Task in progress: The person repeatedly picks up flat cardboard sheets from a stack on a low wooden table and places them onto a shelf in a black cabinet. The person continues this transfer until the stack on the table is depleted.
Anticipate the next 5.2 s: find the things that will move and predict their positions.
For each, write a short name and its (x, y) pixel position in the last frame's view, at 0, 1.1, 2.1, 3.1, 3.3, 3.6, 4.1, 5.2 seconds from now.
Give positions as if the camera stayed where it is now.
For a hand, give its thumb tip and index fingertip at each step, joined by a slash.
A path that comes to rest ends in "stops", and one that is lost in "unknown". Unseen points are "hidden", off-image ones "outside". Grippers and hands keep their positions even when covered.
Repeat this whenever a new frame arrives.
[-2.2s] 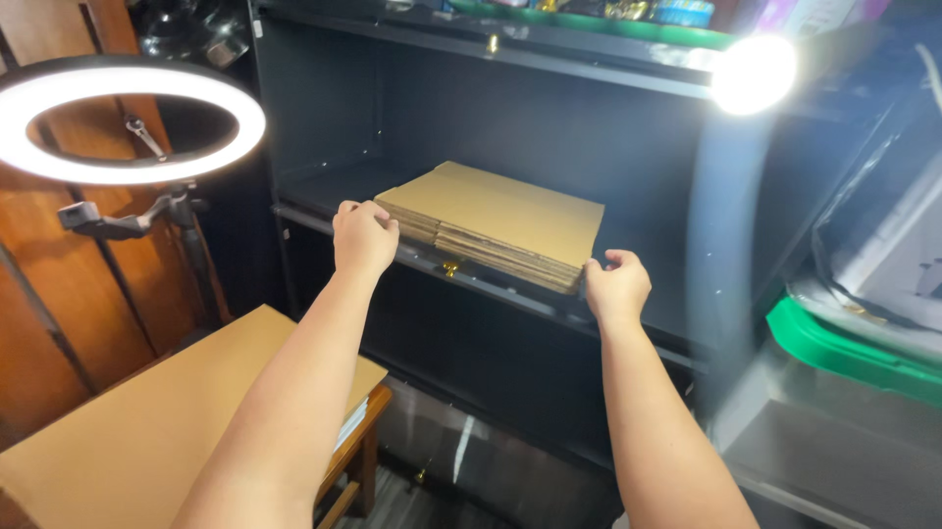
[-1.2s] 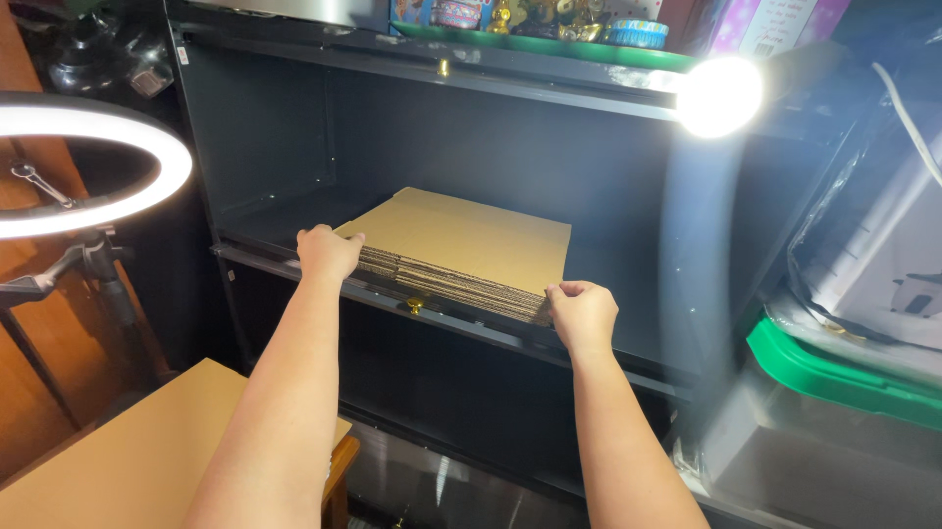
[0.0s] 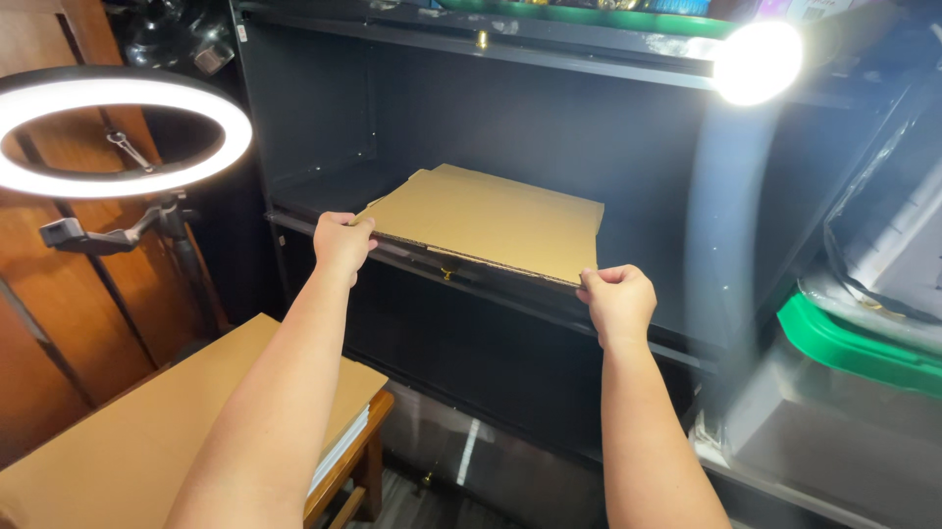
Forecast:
flat brown cardboard sheet: (483, 225) (452, 253) (212, 381) (185, 450) stops
left hand: (373, 232)/(351, 232) (335, 261)/(325, 254) outside outside outside outside outside outside
right hand: (589, 282)/(596, 285) (584, 298)/(597, 291) (413, 330)/(413, 313) (362, 377)/(362, 362) (362, 378)/(362, 362) (364, 383)/(363, 368) (364, 389)/(358, 384) (371, 389)/(362, 381)

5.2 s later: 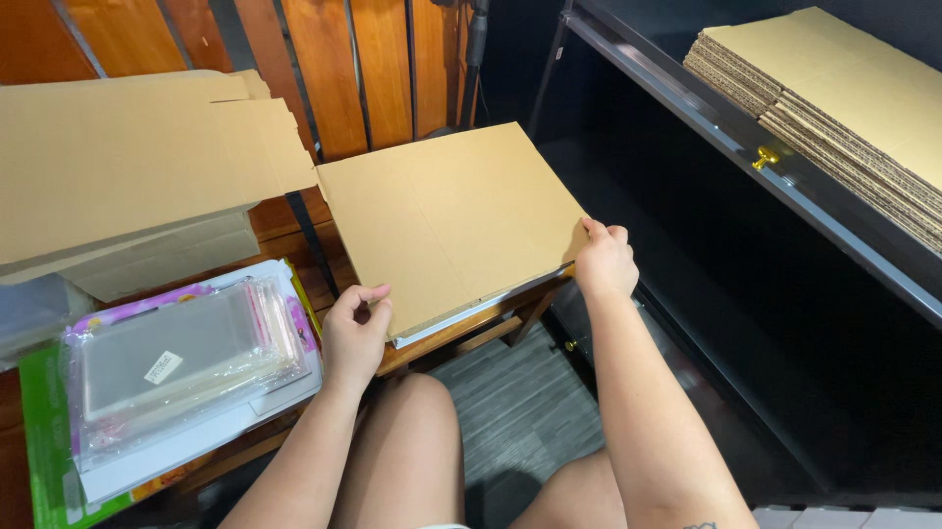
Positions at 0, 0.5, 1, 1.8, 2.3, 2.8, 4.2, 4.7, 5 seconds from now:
flat brown cardboard sheet: (449, 219) (450, 219) (452, 218) (448, 222) (491, 202) stops
flat brown cardboard sheet: (839, 81) (839, 81) (839, 81) (839, 81) (839, 81) (839, 81) outside outside outside
left hand: (386, 314)/(389, 301) (387, 314)/(389, 303) (386, 314)/(389, 302) (388, 312)/(388, 303) (409, 264)/(403, 243) (651, 140)/(655, 127) (772, 36)/(719, 24) (744, 27)/(691, 37) (724, 41)/(674, 46)
right hand: (598, 244)/(589, 232) (598, 248)/(588, 231) (595, 250)/(588, 231) (594, 253)/(588, 231) (639, 223)/(641, 212) outside outside outside outside

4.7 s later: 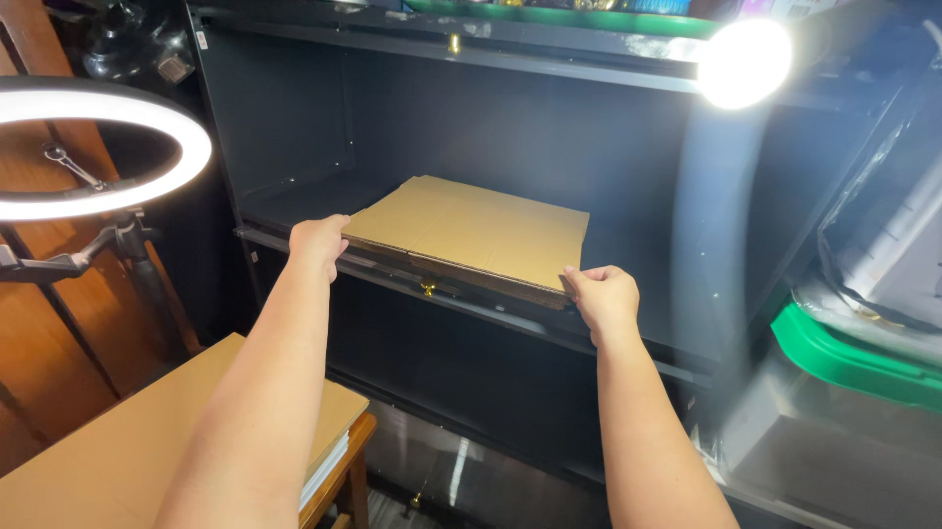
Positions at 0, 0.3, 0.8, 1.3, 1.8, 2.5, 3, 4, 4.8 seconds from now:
flat brown cardboard sheet: (471, 228) (465, 235) (465, 241) (428, 254) (270, 297) (242, 352) (167, 443) (125, 516) (103, 527)
left hand: (351, 222)/(327, 233) (344, 233)/(319, 242) (342, 240)/(327, 243) (291, 271)/(278, 267) (72, 399)/(54, 396) (35, 522)/(31, 479) outside outside outside
right hand: (570, 277)/(582, 288) (569, 284)/(585, 292) (567, 291)/(588, 290) (554, 300)/(571, 292) (453, 305)/(466, 285) (441, 334)/(447, 312) (370, 379)/(373, 357) (344, 406)/(333, 389) (320, 417)/(315, 408)

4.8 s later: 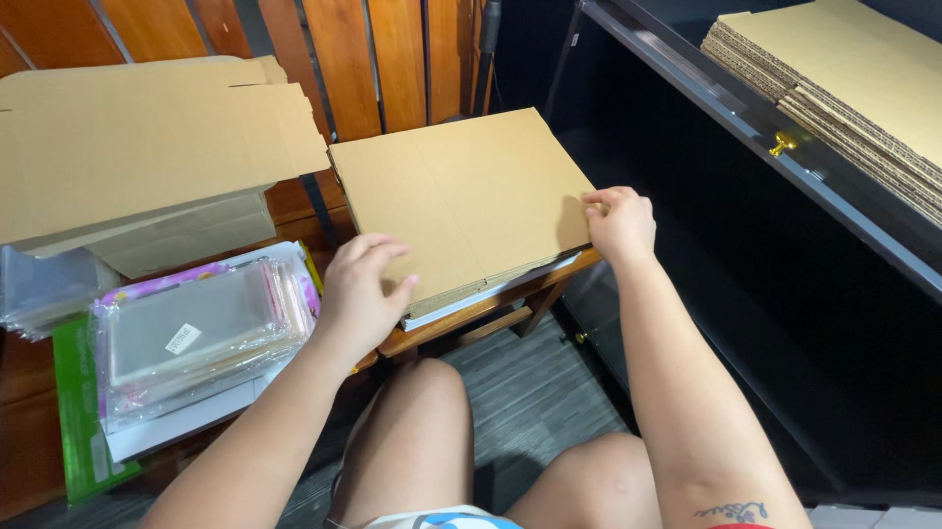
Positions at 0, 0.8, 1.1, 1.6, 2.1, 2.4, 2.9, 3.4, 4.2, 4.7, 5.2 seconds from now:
flat brown cardboard sheet: (461, 200) (469, 197) (469, 195) (475, 198) (483, 190) stops
flat brown cardboard sheet: (851, 65) (851, 65) (851, 65) (851, 65) (851, 65) (851, 65) outside outside outside outside outside
left hand: (415, 281)/(409, 258) (428, 273)/(421, 267) (431, 280)/(418, 270) (432, 268)/(421, 255) (631, 176)/(620, 162) (760, 72)/(738, 58) (826, 9)/outside (802, 38)/(743, 15) (783, 18)/(737, 15) (726, 39)/(697, 39) (692, 55)/(672, 45)
right hand: (587, 218)/(585, 208) (578, 221)/(574, 218) (576, 218)/(574, 216) (624, 208)/(622, 204) outside outside outside outside outside outside outside

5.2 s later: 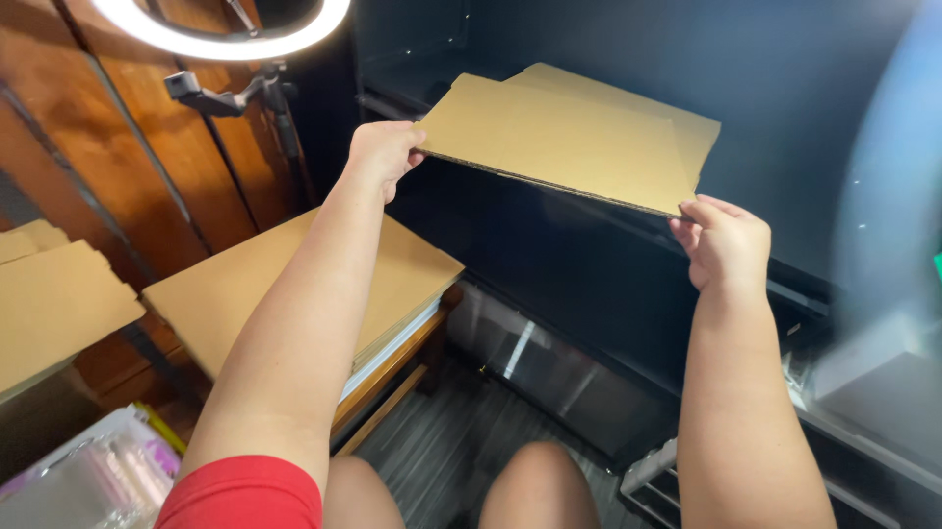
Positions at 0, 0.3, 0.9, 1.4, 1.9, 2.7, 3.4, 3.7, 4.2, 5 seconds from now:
flat brown cardboard sheet: (556, 141) (541, 142) (412, 166) (327, 226) (297, 285) (292, 302) (293, 304) (294, 302) (291, 303) (300, 270)
left hand: (436, 133)/(422, 127) (405, 150)/(416, 139) (259, 217)/(264, 209) (201, 338)/(190, 327) (217, 395)/(199, 388) (242, 419)/(218, 412) (246, 419)/(227, 415) (251, 421)/(235, 399) (248, 413)/(240, 398) (274, 374)/(273, 367)
right hand: (684, 202)/(702, 203) (676, 213)/(686, 208) (588, 211)/(591, 199) (507, 217)/(505, 206) (456, 247)/(453, 235) (447, 265)/(439, 256) (447, 270)/(443, 264) (448, 272)/(444, 267) (449, 272)/(446, 268) (477, 253)/(481, 243)

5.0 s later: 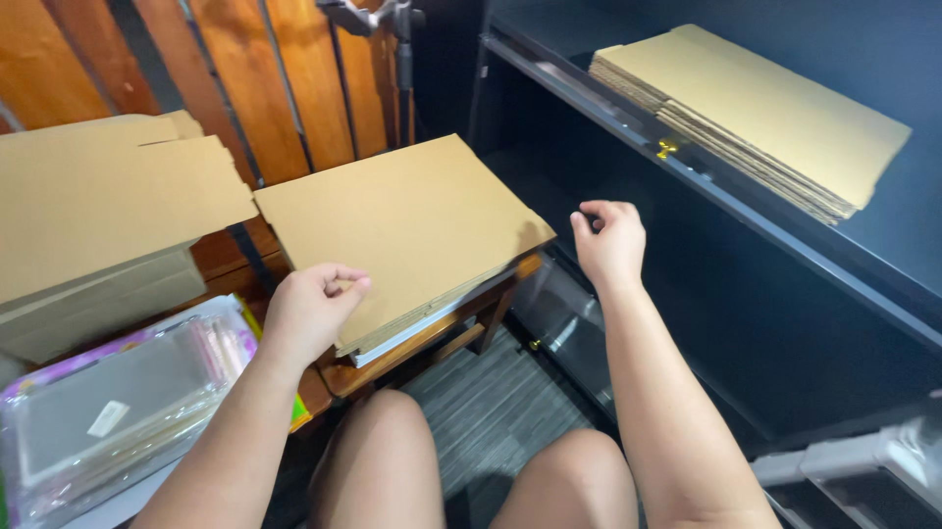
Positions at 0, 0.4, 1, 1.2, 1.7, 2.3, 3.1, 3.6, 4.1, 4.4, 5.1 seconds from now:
flat brown cardboard sheet: (751, 106) (751, 106) (751, 106) (756, 80) (753, 80) (744, 89) (713, 112) (682, 125) (580, 118) (490, 131) (409, 205)
left hand: (366, 297)/(365, 290) (500, 161)/(501, 157) (604, 48)/(586, 38) (628, 33)/(597, 20) (639, 52)/(600, 41) (616, 51)/(598, 54) (574, 86)/(565, 79) (529, 104)/(523, 88) (433, 140)/(429, 118) (337, 192)/(326, 166) (322, 289)/(298, 266)
right hand: (578, 223)/(584, 213) (817, 166)/(826, 162) (843, 167)/(871, 175) (840, 180)/(871, 186) (847, 184)/(874, 192) (855, 193)/(880, 196) (843, 221)/(856, 229) (838, 222)/(848, 225) (749, 202)/(760, 199) (663, 177)/(673, 169) (557, 215)/(559, 202)

